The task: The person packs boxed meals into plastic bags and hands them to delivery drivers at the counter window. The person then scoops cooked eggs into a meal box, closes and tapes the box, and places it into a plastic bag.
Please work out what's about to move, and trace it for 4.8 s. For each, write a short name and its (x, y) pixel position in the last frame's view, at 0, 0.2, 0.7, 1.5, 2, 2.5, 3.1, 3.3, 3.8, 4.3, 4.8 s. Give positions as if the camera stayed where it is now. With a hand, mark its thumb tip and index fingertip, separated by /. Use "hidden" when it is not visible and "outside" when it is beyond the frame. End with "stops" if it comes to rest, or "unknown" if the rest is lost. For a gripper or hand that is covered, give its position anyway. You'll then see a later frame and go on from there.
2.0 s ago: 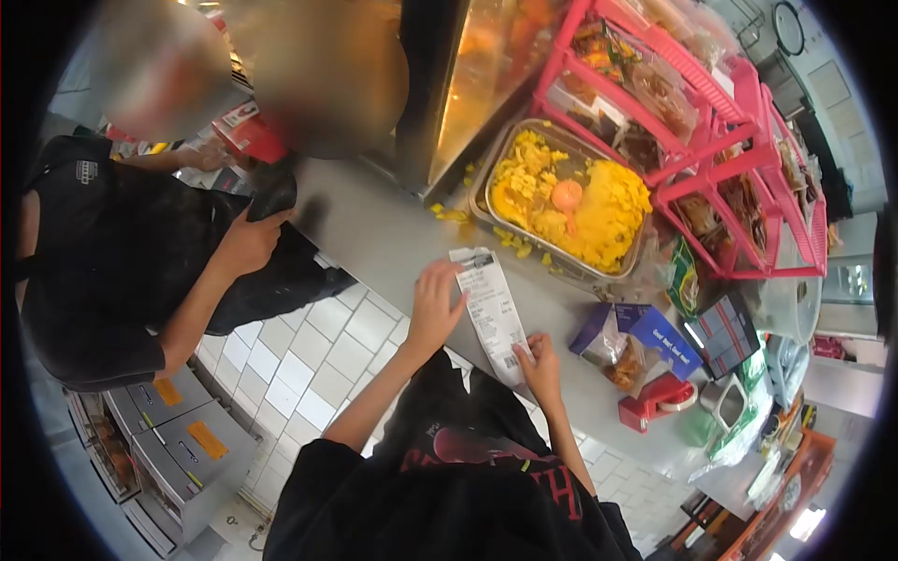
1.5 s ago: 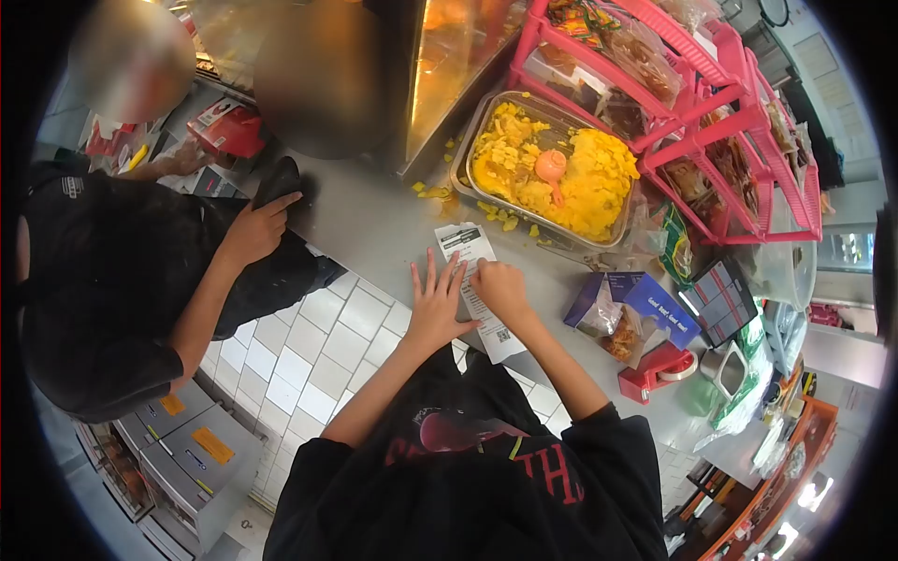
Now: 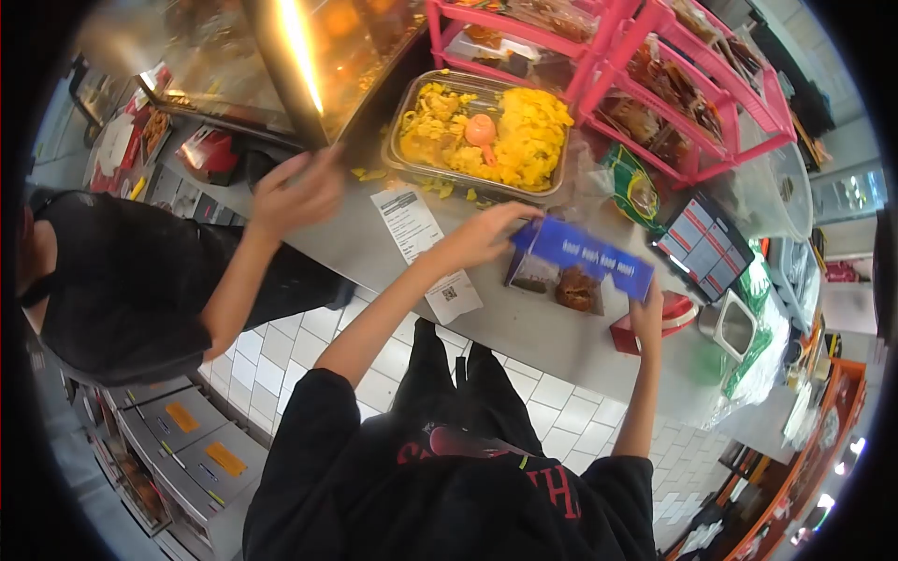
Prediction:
blue printed meal box: (572, 266) (575, 278) (575, 278) (566, 282) (557, 284) (557, 287) (556, 317) (544, 310) (526, 298) (536, 278) (557, 281)
left hand: (509, 241)/(539, 211) (502, 257)/(534, 227) (506, 256)/(536, 224) (502, 262)/(527, 248) (497, 266)/(517, 260) (539, 273)/(522, 261) (523, 305)/(515, 294) (512, 297)/(511, 299) (495, 286)/(496, 285) (508, 263)/(518, 272) (521, 250)/(509, 237)
right hand: (631, 284)/(640, 259) (626, 295)/(626, 269) (626, 302)/(629, 269) (617, 311)/(624, 287) (607, 321)/(606, 298) (597, 314)/(606, 303) (613, 333)/(609, 323) (664, 345)/(661, 341) (661, 336)/(653, 331) (606, 341)/(604, 338) (608, 323)/(621, 311)

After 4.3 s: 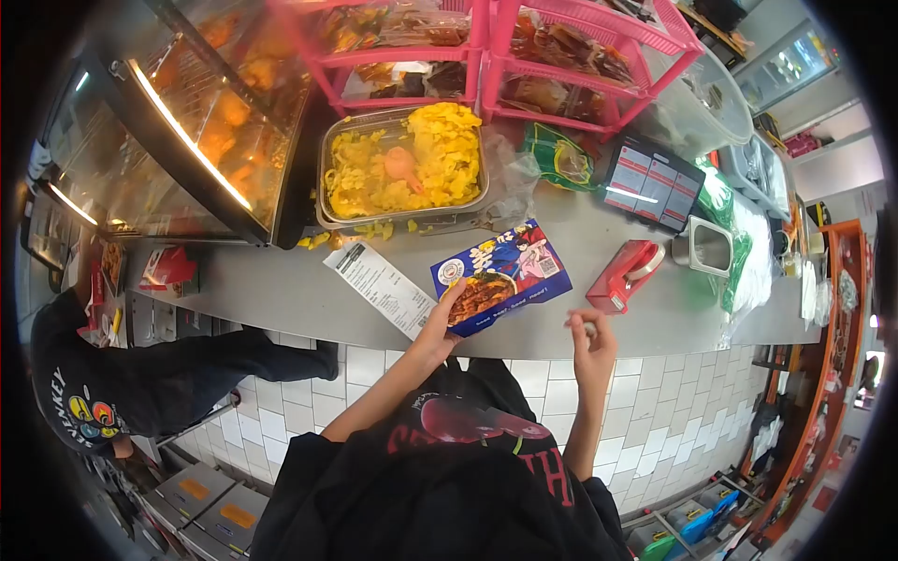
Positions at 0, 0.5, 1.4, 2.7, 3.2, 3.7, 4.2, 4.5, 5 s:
blue printed meal box: (500, 278) (521, 271) (518, 255) (528, 264) stops
orange plastic scoop: (400, 165) (400, 165) (400, 165) (400, 165) (404, 166) (405, 148) (423, 142) (423, 145) (425, 151)
left hand: (462, 282)/(475, 284) (468, 266)/(456, 255) (467, 251)/(466, 204) (295, 218)/(300, 210) (293, 260)/(300, 257) (306, 242)/(309, 233) (329, 224)/(327, 212) stops
right hand: (576, 318)/(575, 316) (575, 300)/(584, 283) (614, 252)/(610, 245) (334, 271)/(349, 263) (408, 180)/(418, 170) (421, 149)/(421, 145) (411, 167)/(410, 168) (411, 161)/(407, 158) (418, 170)/(415, 166)

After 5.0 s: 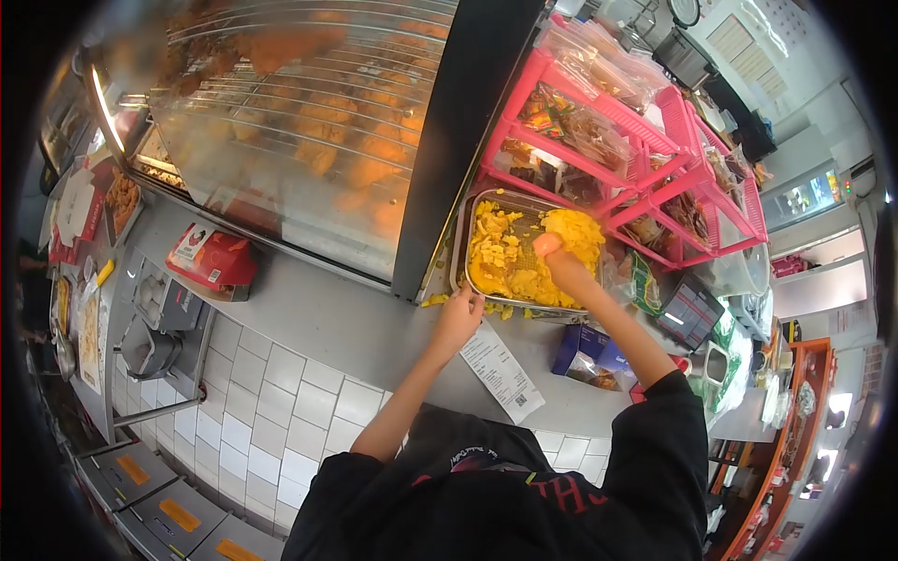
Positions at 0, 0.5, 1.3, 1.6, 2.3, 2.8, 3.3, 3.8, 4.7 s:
blue printed meal box: (595, 359) (595, 359) (604, 344) (602, 343) (603, 349) (588, 346) (570, 369) (581, 368) (584, 363)
orange plastic scoop: (547, 245) (527, 256) (634, 382) (613, 362) (546, 256) (538, 256) stops
left hand: (481, 297)/(469, 283) (479, 300)/(471, 289) (614, 336)/(635, 325) (611, 331)/(635, 322) (604, 355)/(614, 330) (598, 345)/(610, 314) (573, 368)/(595, 355) (572, 357)/(593, 339) (587, 376)/(559, 363)
right hand: (551, 267)/(548, 261) (545, 259)/(537, 265) (651, 399)/(643, 397) (629, 390)/(638, 376) (596, 301)/(596, 289) (649, 365)/(672, 351) (635, 406)/(638, 379) (636, 391)/(640, 372) (629, 401)/(619, 389)

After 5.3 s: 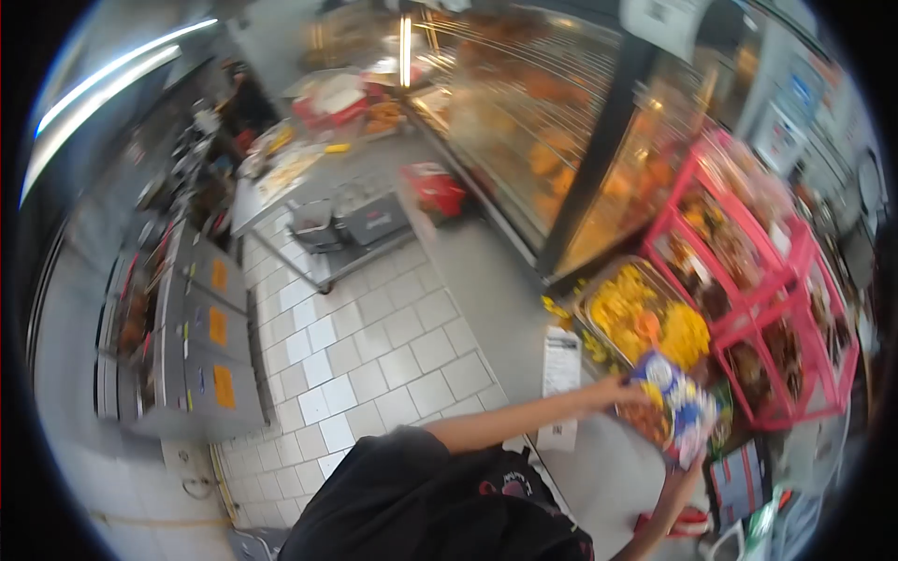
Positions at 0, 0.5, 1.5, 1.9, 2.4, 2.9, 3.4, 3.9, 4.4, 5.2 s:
white paper receipt: (561, 381) (561, 381) (561, 381) (561, 381) (561, 381) (561, 381) (561, 381) (535, 381) outside hidden
blue printed meal box: (669, 408) (664, 326) (652, 343) (670, 359) (671, 367) (667, 382) (606, 492) outside outside hidden
left hand: (647, 400)/(651, 382) (643, 331)/(643, 325) (629, 334)/(638, 336) (651, 347)/(655, 352) (648, 352)/(654, 360) (639, 353)/(654, 369) (609, 477)/(608, 464) (538, 399)/(525, 361) outside unknown
right hand: (676, 453)/(692, 440) (601, 411)/(615, 395) (645, 457)/(652, 448) (678, 414)/(694, 410) (682, 415)/(710, 429) (685, 422)/(722, 424) (640, 524)/(648, 513) outside outside unknown

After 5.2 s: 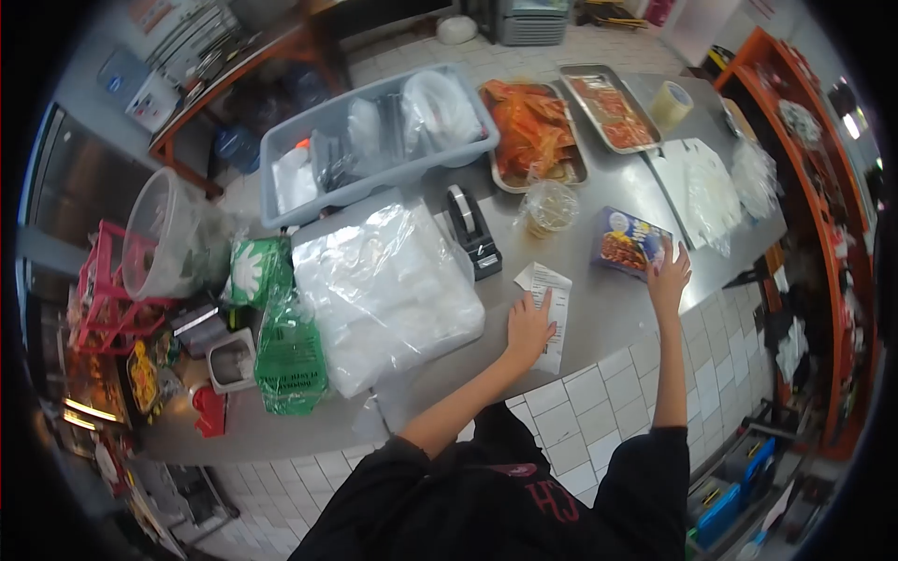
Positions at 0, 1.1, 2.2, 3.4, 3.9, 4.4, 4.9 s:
white paper receipt: (543, 314) (533, 274) stops
clear plastic bag: (393, 316) (373, 368) (298, 440) (279, 421) (281, 430) (270, 449) (255, 425)
left hand: (549, 327)/(547, 295) (362, 342)/(341, 331) (296, 456)/(308, 454) (271, 439)/(273, 440) (271, 445)/(277, 442) (268, 454)/(271, 453) (266, 429)/(277, 419)
right hand: (652, 263)/(665, 242) (458, 295)/(451, 273) (202, 328)/(200, 326) (209, 334)/(206, 334) (197, 313)/(192, 313) (208, 372)/(204, 369) (257, 440)/(266, 433)

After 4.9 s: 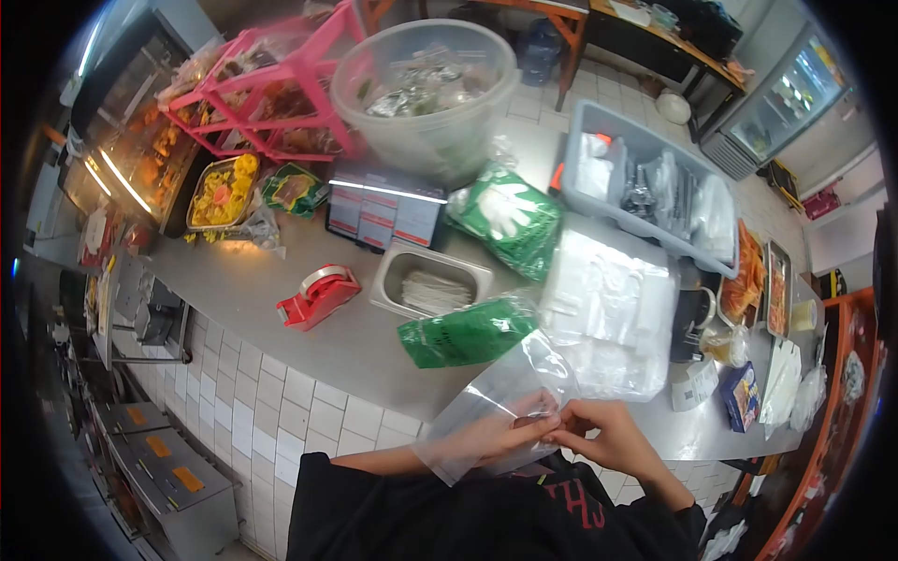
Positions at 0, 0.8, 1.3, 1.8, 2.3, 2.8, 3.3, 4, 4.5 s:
blue printed meal box: (741, 397) (741, 397) (740, 393) (728, 406) (699, 441) (760, 487) (604, 406) (622, 399) (652, 406)
clear plastic bag: (501, 404) (676, 414) (687, 423) (694, 424) (702, 410) (744, 445) (648, 398) (674, 425) (668, 439)
left hand: (550, 425)/(556, 415) (614, 415)/(641, 387) (673, 427)/(674, 399) (699, 414)/(692, 407) (723, 427)/(721, 415) (759, 432)/(756, 428) (606, 374)/(608, 370) (714, 464)/(714, 442) (667, 427)/(674, 413)
right hand: (553, 438)/(557, 432) (717, 418)/(723, 415) (739, 415)/(763, 378) (734, 420)/(758, 395) (710, 461)/(704, 463) (757, 518)/(760, 513) (653, 409)/(642, 404) (663, 419)/(658, 412) (683, 428)/(680, 423)

